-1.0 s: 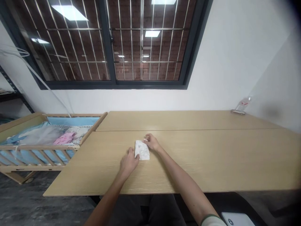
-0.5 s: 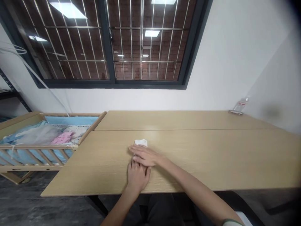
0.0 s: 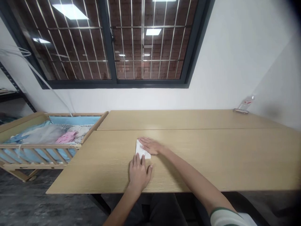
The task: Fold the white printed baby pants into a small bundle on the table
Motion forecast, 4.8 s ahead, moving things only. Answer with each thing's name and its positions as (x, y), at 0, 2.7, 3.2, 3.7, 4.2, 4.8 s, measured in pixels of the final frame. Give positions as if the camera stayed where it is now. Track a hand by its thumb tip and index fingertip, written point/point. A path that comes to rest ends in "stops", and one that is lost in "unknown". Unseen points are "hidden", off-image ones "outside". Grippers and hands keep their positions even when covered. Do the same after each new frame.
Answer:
white printed baby pants: (142, 150) hidden outside (84, 220) (139, 174) (145, 172)

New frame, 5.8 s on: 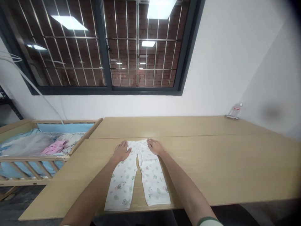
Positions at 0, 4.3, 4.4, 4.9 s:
white printed baby pants: (138, 171) (123, 171) stops
right hand: (149, 144)/(146, 142) (123, 145)/(119, 140) (124, 147)/(120, 141) (128, 201)/(123, 193)

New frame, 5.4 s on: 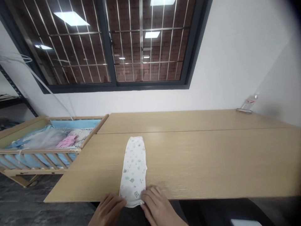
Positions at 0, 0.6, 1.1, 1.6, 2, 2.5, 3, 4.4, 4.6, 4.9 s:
white printed baby pants: (134, 170) (136, 154) (137, 152) (135, 150) (136, 149) (135, 154) (135, 154) (141, 149) stops
left hand: (119, 205)/(127, 203) (130, 141)/(131, 140) (131, 139)/(132, 138) (148, 173)/(141, 163) (148, 173)/(142, 164) (148, 173)/(142, 161) (139, 170)/(139, 162) (133, 145)/(134, 146) unknown
right hand: (144, 203)/(139, 200) (144, 142)/(143, 144) (142, 138)/(141, 139) (125, 159)/(119, 151) (128, 160)/(123, 154) (132, 147)/(128, 142) (136, 150)/(132, 144) (148, 143)/(148, 144) stops

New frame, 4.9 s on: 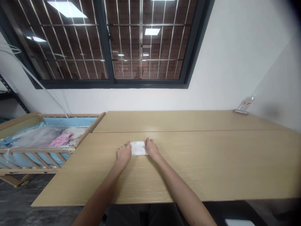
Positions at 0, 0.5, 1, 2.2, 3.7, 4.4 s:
left hand: (129, 145)/(129, 144) (142, 151)/(138, 142) (138, 150)/(131, 141) (130, 145)/(130, 142) (151, 170)/(147, 159) (151, 170)/(146, 158)
right hand: (146, 142)/(146, 143) (138, 147)/(135, 142) (139, 148)/(139, 140) (145, 144)/(145, 136) (137, 150)/(133, 143) (138, 148)/(136, 142)

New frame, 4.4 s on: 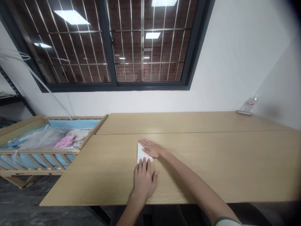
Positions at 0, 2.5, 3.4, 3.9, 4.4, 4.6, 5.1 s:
white printed baby pants: (143, 153) hidden (87, 217) (143, 179) (144, 178) (144, 177) (146, 169)

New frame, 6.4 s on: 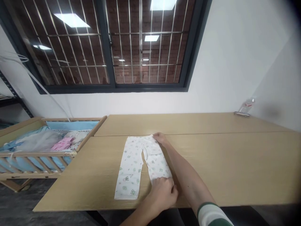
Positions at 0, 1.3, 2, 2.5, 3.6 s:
white printed baby pants: (142, 166) (129, 170) (130, 163) (128, 169) (129, 169)
left hand: (174, 186)/(172, 190) (115, 194)/(113, 202) (128, 214)/(130, 201) (128, 211)/(131, 194) (122, 204)/(126, 194)
right hand: (153, 137)/(154, 135) (126, 136)/(126, 135) (115, 203)/(106, 189) (123, 162)/(120, 152) (130, 163)/(127, 162)

